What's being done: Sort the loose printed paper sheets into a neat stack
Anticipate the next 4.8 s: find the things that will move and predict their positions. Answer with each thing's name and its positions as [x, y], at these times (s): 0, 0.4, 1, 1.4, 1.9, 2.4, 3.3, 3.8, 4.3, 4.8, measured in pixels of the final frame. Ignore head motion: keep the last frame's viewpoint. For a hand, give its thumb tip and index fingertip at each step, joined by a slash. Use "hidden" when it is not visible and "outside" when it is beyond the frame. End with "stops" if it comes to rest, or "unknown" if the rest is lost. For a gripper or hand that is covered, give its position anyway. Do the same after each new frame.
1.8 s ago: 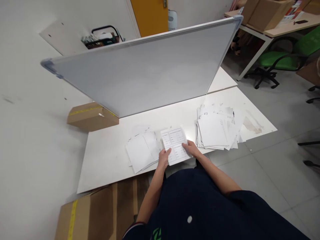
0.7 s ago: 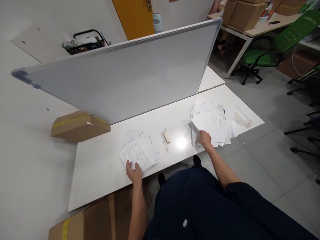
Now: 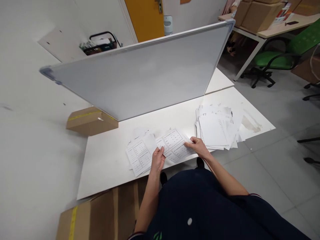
printed paper sheets: [174, 145] [174, 148] [174, 146] [169, 146] [174, 146] [173, 145] [184, 150] [187, 150] [186, 149] [175, 146]
left hand: [163, 147]/[164, 144] [158, 147]/[159, 147] [158, 146]/[159, 145] [160, 147]/[162, 145] [168, 150]/[168, 147] [167, 148]/[168, 149] [169, 151]/[170, 149] [171, 147]/[171, 141] [173, 148]/[173, 141] [170, 150]/[169, 148]
right hand: [186, 143]/[192, 145] [189, 140]/[193, 146] [185, 137]/[185, 140] [181, 139]/[182, 134] [181, 143]/[179, 142] [181, 144]/[178, 142] [190, 145]/[189, 145] [193, 148]/[192, 148] [191, 146]/[191, 147] [183, 144]/[181, 143]

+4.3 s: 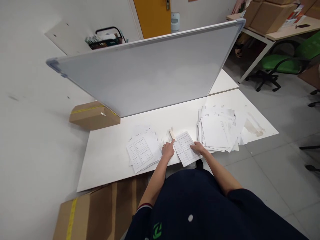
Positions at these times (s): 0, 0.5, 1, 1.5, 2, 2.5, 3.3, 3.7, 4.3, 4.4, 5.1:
printed paper sheets: [186, 149] [176, 145] [140, 151] stops
printed paper sheets: hidden [214, 131] [214, 131] [215, 129] [177, 149] [172, 147] [173, 140] [171, 147] [175, 146] stops
left hand: [173, 147]/[173, 140] [170, 149]/[170, 147] [135, 156]/[125, 155] [146, 156]/[138, 151] [168, 150]/[171, 148] [159, 148]/[162, 145] [154, 148]/[154, 144] [159, 147]/[160, 143] [167, 152]/[167, 148] [168, 152]/[168, 148] [168, 149]/[168, 146]
right hand: [192, 146]/[191, 147] [184, 144]/[182, 143] [204, 137]/[211, 132] [209, 139]/[208, 139] [188, 143]/[191, 146] [184, 149]/[192, 150] [196, 131]/[193, 133] [182, 139]/[180, 142] [182, 146]/[180, 144] stops

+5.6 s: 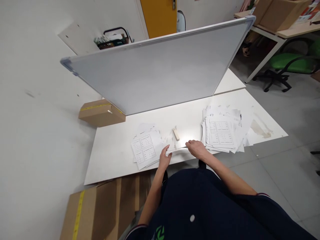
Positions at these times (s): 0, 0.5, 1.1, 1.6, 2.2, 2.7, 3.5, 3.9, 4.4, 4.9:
printed paper sheets: [178, 149] [192, 149] [190, 149] [193, 144] [149, 145] [145, 147] stops
printed paper sheets: [220, 132] [220, 132] [220, 132] [220, 132] [220, 132] [218, 131] [217, 132] [217, 132] [217, 133] [204, 128]
left hand: [172, 152]/[170, 145] [172, 149]/[172, 146] [174, 146]/[177, 138] [178, 147]/[175, 139] [146, 151]/[145, 150] [148, 153]/[140, 150] [165, 153]/[161, 146] [166, 153]/[162, 147] [166, 155]/[163, 148] [169, 152]/[165, 146]
right hand: [191, 146]/[188, 147] [198, 145]/[197, 145] [195, 149]/[194, 147] [199, 144]/[198, 143] [194, 140]/[195, 138] [208, 138]/[216, 134] [208, 139]/[211, 138] [208, 138]/[211, 138] [204, 129]/[211, 128] [206, 128]/[204, 132]

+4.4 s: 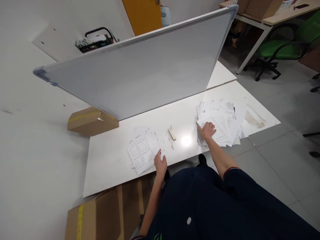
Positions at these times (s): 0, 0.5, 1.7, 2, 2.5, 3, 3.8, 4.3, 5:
printed paper sheets: [213, 129] [198, 126] [174, 148] [170, 145] [172, 147] [175, 147] [174, 149] [184, 148] [188, 148]
left hand: [164, 156]/[160, 149] [167, 154]/[162, 147] [159, 148]/[162, 152] [163, 149]/[161, 157] [163, 150]/[164, 152] [167, 151]/[168, 151] [168, 152]/[167, 148] [169, 150]/[170, 149] [170, 146]/[172, 142]
right hand: [200, 126]/[206, 123] [200, 125]/[200, 129] [184, 130]/[188, 135] [181, 131]/[181, 136] [181, 142]/[178, 140] [181, 146]/[179, 143] [188, 144]/[185, 145] [190, 142]/[190, 143] [195, 146]/[194, 146]

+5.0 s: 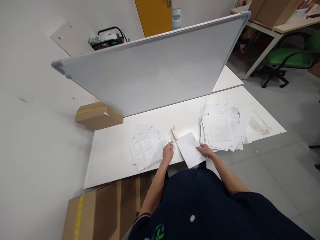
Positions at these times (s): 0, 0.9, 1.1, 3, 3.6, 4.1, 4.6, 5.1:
printed paper sheets: [190, 149] [191, 138] [182, 140] [142, 151] stops
paper sheets with handwriting: hidden [217, 129] [217, 129] [179, 147] [181, 138] [174, 142] [176, 144] [178, 144]
left hand: [172, 146]/[173, 142] [177, 145]/[171, 140] [175, 145]/[174, 144] [169, 145]/[168, 142] [162, 147]/[158, 140] [166, 147]/[161, 141] [169, 148]/[167, 143] [171, 148]/[171, 145]
right hand: [196, 148]/[196, 148] [200, 139]/[198, 140] [191, 141]/[189, 141] [188, 144]/[192, 148] [205, 128]/[202, 123] [185, 141]/[184, 137] [184, 144]/[183, 143] [183, 145]/[182, 143]

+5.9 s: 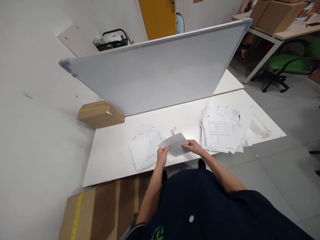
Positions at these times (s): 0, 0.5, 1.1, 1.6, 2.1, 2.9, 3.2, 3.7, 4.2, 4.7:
paper sheets with handwriting: [174, 144] [179, 148] [192, 152] [190, 149] [192, 148] [142, 149] stops
printed paper sheets: [219, 133] [219, 133] [219, 133] [219, 133] [219, 133] [219, 133] [219, 132] [213, 131] [183, 146] [180, 143]
left hand: [168, 145]/[169, 143] [174, 151]/[174, 147] [172, 149]/[172, 145] [174, 147]/[176, 139] [176, 147]/[175, 139] [139, 153]/[137, 153] [141, 154]/[132, 151] [155, 153]/[150, 147] [170, 143]/[178, 143] [166, 144]/[168, 142]
right hand: [184, 145]/[182, 145] [189, 149]/[187, 149] [196, 152]/[195, 151] [194, 149]/[193, 148] [197, 146]/[196, 146] [201, 141]/[201, 139] [210, 137]/[217, 133] [213, 138]/[212, 139] [194, 142]/[198, 144] [198, 137]/[199, 141]

